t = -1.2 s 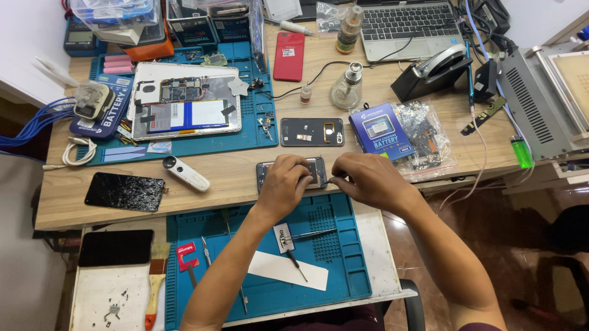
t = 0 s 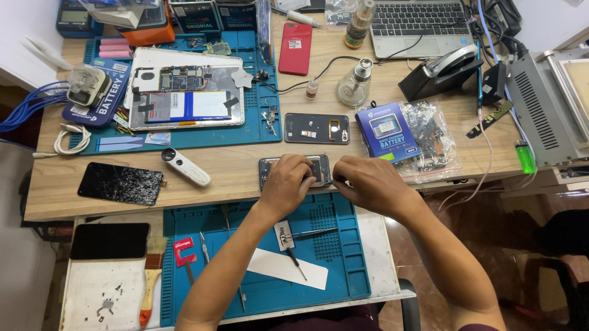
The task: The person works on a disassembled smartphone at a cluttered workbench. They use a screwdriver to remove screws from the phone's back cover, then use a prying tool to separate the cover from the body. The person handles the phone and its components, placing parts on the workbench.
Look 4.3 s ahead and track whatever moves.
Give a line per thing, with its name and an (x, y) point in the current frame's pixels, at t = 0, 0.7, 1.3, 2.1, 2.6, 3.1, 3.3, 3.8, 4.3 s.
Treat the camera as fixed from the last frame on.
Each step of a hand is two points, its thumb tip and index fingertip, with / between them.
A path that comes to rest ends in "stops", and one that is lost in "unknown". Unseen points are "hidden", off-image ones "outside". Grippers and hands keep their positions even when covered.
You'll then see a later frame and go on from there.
small dark precision screwdriver: (335, 181) (325, 183) hidden hidden (327, 184) (329, 183) (334, 180) (336, 181) (364, 170)
left hand: (312, 179)/(307, 179) (312, 180)/(308, 179) (315, 128)/(315, 127) (310, 182)/(313, 172) (311, 183)/(313, 171) (310, 182)/(313, 170) (310, 182)/(312, 170) (317, 188)/(318, 178) (314, 146)/(310, 144)
right hand: (338, 183)/(341, 180) (331, 182)/(330, 172) (330, 184)/(326, 175) (333, 181)/(328, 170) (332, 184)/(322, 166) (334, 183)/(323, 166) (336, 183)/(325, 166) (341, 183)/(337, 175) (365, 175)/(364, 170)

